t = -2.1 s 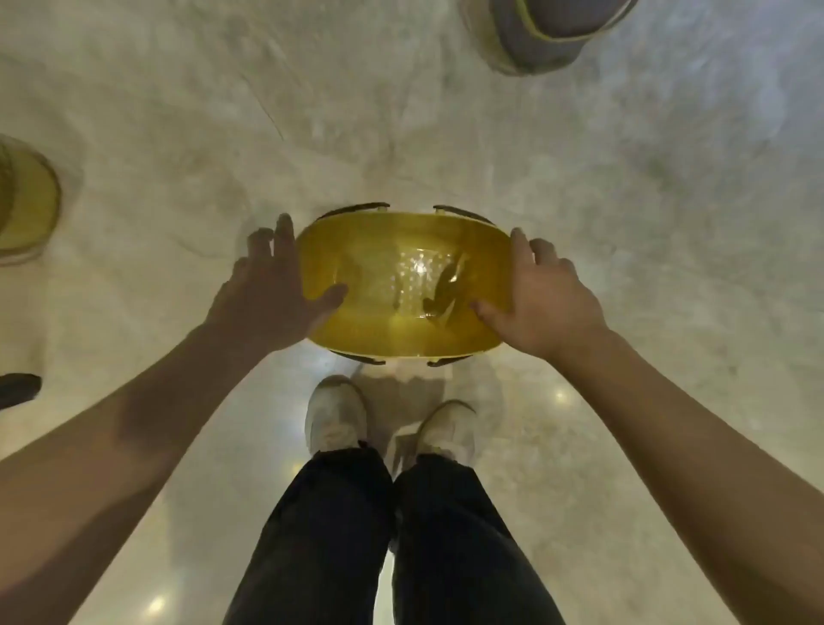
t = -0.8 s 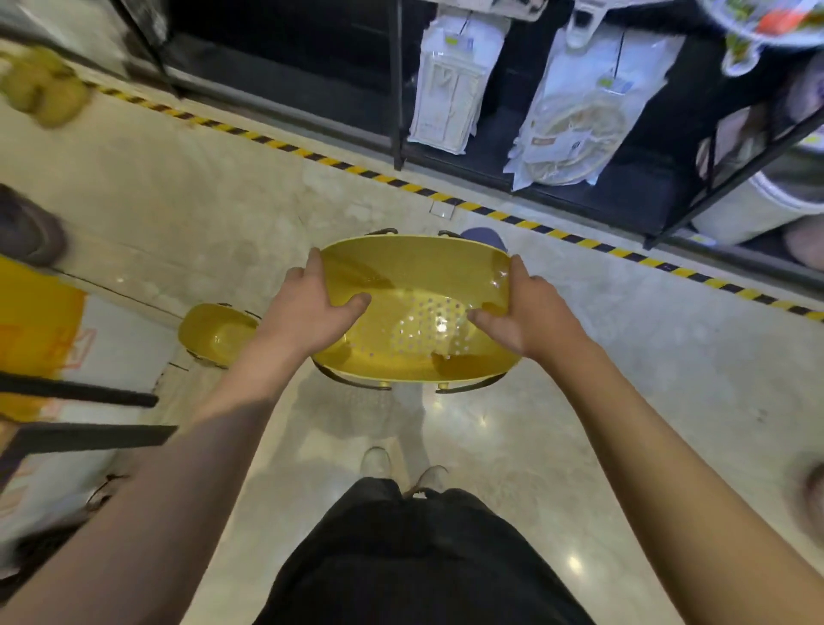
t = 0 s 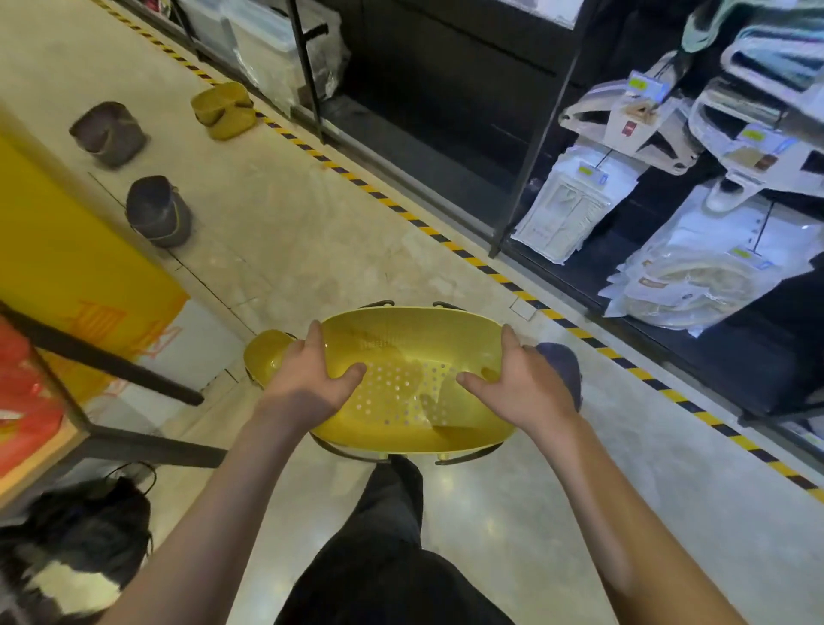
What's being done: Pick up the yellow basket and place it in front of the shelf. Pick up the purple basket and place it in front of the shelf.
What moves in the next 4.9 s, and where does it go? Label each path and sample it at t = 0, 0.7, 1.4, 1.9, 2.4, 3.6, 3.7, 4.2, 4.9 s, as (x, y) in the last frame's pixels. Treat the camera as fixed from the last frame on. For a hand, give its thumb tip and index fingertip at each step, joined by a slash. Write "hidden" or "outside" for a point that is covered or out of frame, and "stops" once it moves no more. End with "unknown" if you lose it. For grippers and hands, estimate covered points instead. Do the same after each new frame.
yellow plastic basket: (412, 380) (362, 229) (355, 133) (359, 106) (381, 164) (396, 214) stops
left hand: (360, 353)/(310, 312) (302, 163)/(261, 147) (312, 49)/(283, 38) (326, 17)/(319, 6) (363, 99)/(366, 81) (376, 157)/(376, 148) (373, 140)/(373, 133) (373, 4)/(373, 3) outside
right hand: (455, 365)/(504, 316) (381, 168)/(413, 136) (376, 59)/(404, 45) (362, 31)/(397, 39) (388, 117)/(420, 118) (406, 170)/(422, 171) (409, 153)/(423, 156) (401, 27)/(421, 30) outside

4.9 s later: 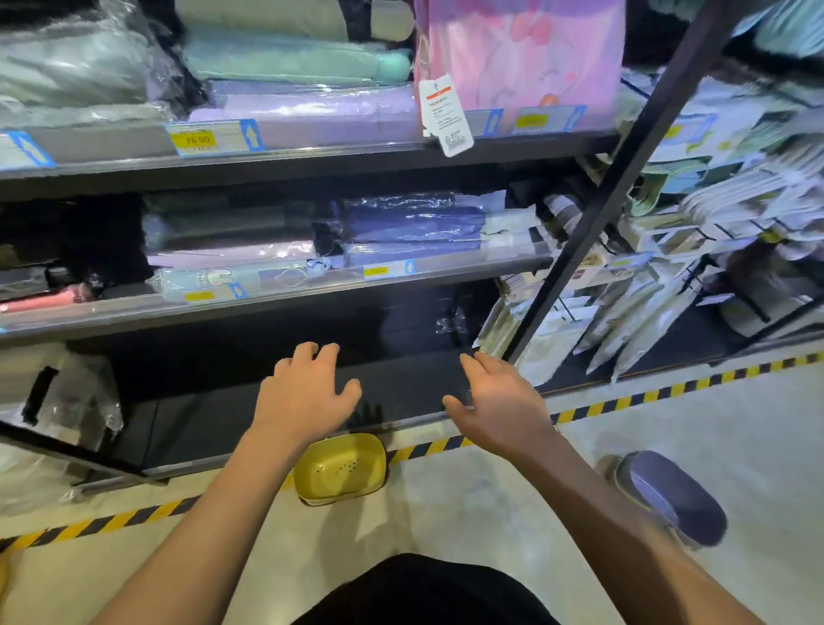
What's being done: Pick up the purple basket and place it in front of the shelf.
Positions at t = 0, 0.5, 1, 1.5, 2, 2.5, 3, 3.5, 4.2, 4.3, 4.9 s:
purple plastic basket: (669, 496) (669, 496) (669, 496) (669, 496) (669, 496) (669, 496) (669, 496) (684, 495) outside outside outside
left hand: (356, 380)/(334, 344) (530, 393)/(522, 357) (711, 483)/(705, 440) outside outside (810, 442)/(791, 418) (666, 477)/(656, 449) (677, 475)/(664, 445) outside outside outside
right hand: (448, 394)/(466, 352) (629, 476)/(669, 453) outside outside outside outside (718, 521)/(741, 518) (728, 522)/(752, 526) outside outside outside

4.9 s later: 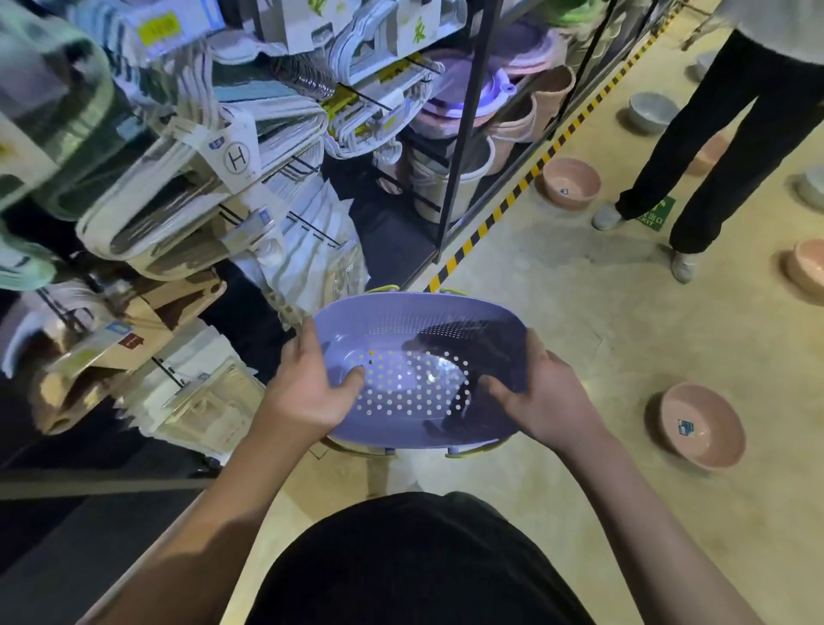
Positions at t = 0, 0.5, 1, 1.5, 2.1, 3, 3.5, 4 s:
purple plastic basket: (420, 371) (326, 377) (214, 597) outside outside outside outside outside
left hand: (356, 363)/(304, 313) (261, 407)/(196, 388) outside outside unknown
right hand: (478, 376)/(512, 344) (383, 348)/(388, 300) (224, 516)/(186, 463) outside outside outside outside outside

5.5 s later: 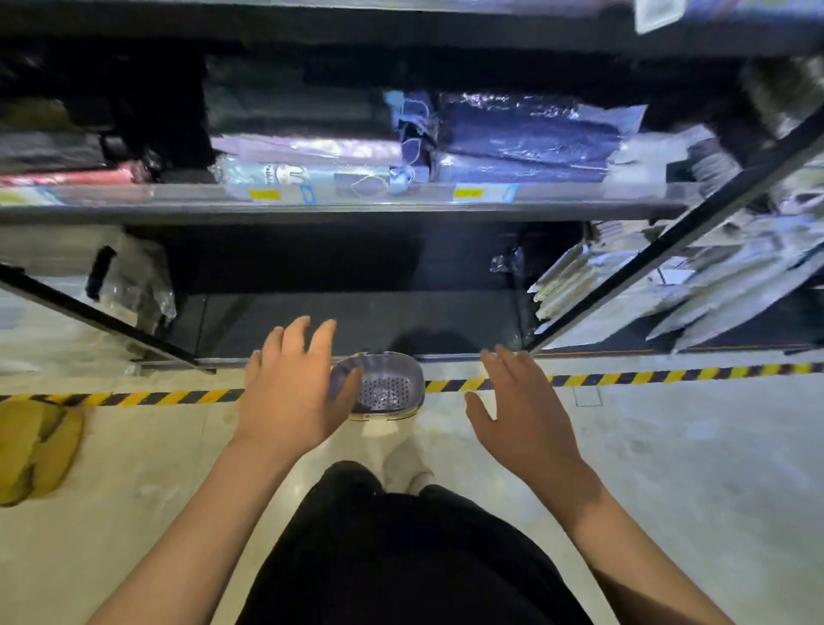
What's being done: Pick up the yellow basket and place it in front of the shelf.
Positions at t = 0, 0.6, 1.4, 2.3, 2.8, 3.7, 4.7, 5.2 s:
left hand: (356, 370)/(328, 325) (482, 336)/(489, 282) outside outside outside outside outside unknown
right hand: (470, 394)/(484, 354) (552, 441)/(599, 427) outside outside outside outside outside outside

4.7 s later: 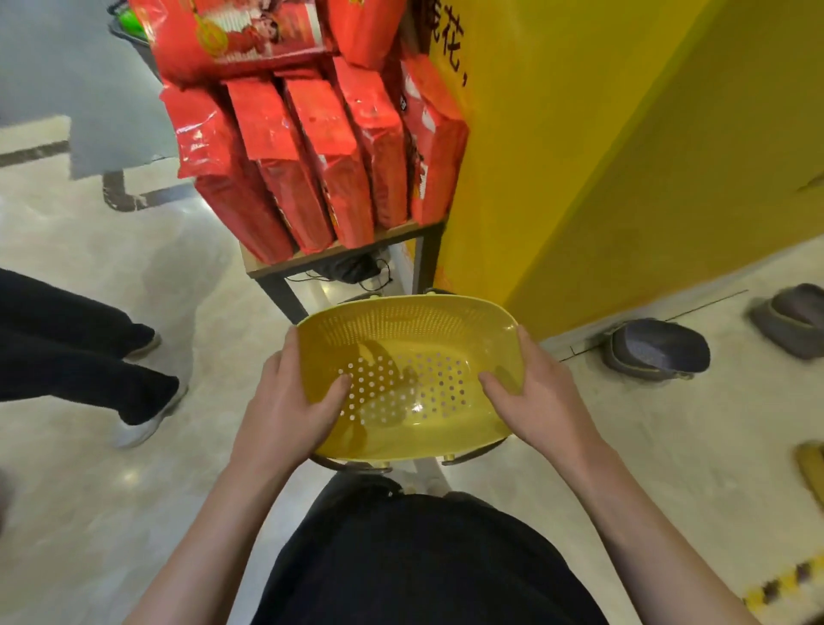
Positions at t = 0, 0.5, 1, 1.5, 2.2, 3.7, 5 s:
yellow plastic basket: (409, 378) (481, 401) outside outside outside outside outside
left hand: (350, 370)/(300, 318) (440, 341)/(442, 274) (676, 578)/(716, 495) outside outside outside outside
right hand: (481, 371)/(505, 321) (547, 454)/(592, 441) outside outside outside outside outside

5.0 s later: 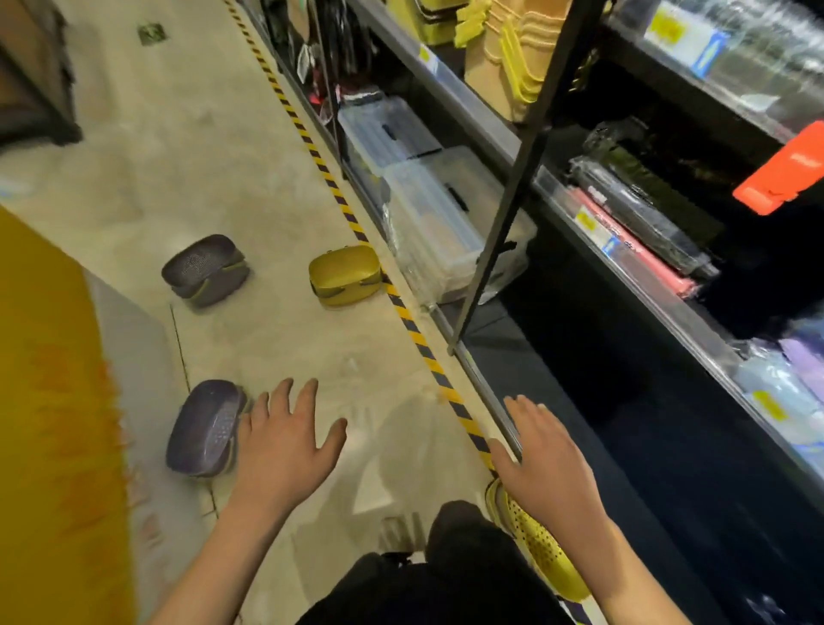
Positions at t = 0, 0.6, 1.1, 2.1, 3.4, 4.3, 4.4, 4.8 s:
yellow plastic basket: (345, 274) (345, 274) (345, 274) (345, 274) (310, 143) (353, 126) (357, 125) (387, 129)
left hand: (341, 417)/(309, 381) (340, 288)/(310, 272) (308, 200)/(280, 190) (323, 247)/(309, 240) (269, 115)/(234, 102) (320, 78)/(293, 65) (328, 75)/(305, 62) (376, 75)/(376, 60)
right hand: (489, 440)/(504, 400) (444, 292)/(450, 266) (389, 194)/(391, 180) (361, 241)/(363, 234) (337, 115)/(354, 101) (387, 99)/(411, 93) (393, 100)/(415, 94) (415, 115)/(456, 116)

